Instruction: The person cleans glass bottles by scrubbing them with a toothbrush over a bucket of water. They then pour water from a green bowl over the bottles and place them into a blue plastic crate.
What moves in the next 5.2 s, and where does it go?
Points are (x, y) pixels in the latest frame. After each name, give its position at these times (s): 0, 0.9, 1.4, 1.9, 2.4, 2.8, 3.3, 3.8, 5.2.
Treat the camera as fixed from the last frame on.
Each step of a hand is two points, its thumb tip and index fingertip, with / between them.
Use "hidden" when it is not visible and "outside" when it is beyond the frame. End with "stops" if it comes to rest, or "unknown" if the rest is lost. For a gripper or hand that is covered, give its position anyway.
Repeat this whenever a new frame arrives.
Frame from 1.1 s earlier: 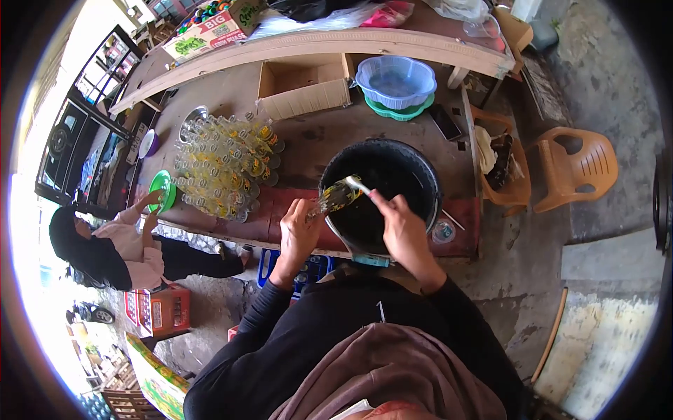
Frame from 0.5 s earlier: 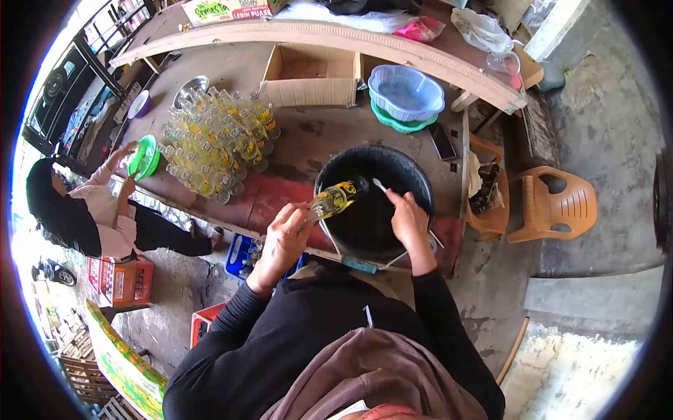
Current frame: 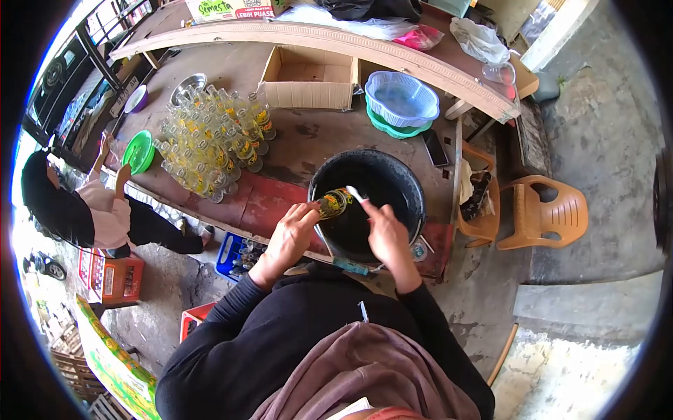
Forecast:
pink and white toothbrush: (363, 202) (341, 203) (366, 201) (346, 202) (346, 210) (350, 204) (345, 215) (339, 213) (373, 202)
left hand: (310, 222)/(317, 214) (318, 195)/(304, 194) (312, 186)/(297, 192) (313, 186)/(296, 194) (315, 219)/(308, 213) (310, 229)/(317, 222) (312, 229)/(322, 220) (315, 211)/(309, 206) (315, 207)/(311, 199)
right hand: (373, 219)/(366, 201) (356, 216)/(350, 197) (369, 219)/(366, 201) (360, 224)/(355, 202) (363, 222)/(355, 207) (366, 216)/(359, 203) (363, 223)/(354, 210) (357, 223)/(350, 209) (380, 218)/(375, 200)

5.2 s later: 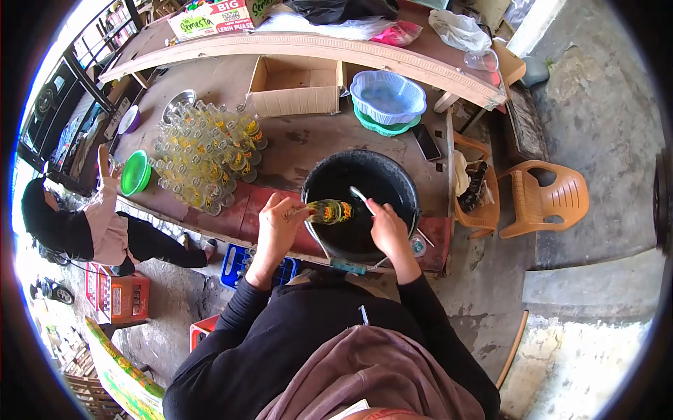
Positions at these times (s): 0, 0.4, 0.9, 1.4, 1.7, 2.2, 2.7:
clear glass bottle with yellow label: (324, 212) (324, 213) (320, 205) (321, 213) (325, 220) (330, 225) (314, 205)
pink and white toothbrush: (366, 202) (355, 212) (326, 218) (366, 207) (351, 210) (370, 211) (349, 205)
left hand: (307, 211)/(303, 203) (309, 215)/(300, 210) (296, 199)/(282, 205) (298, 211)/(287, 217) (305, 226)/(297, 226) (312, 235)/(315, 231) (275, 218)/(271, 215)
right hand: (374, 217)/(368, 199) (369, 231)/(361, 212) (349, 236)/(341, 213) (372, 225)/(367, 206) (368, 227)/(360, 210) (379, 215)/(371, 208) (367, 221)/(363, 208)

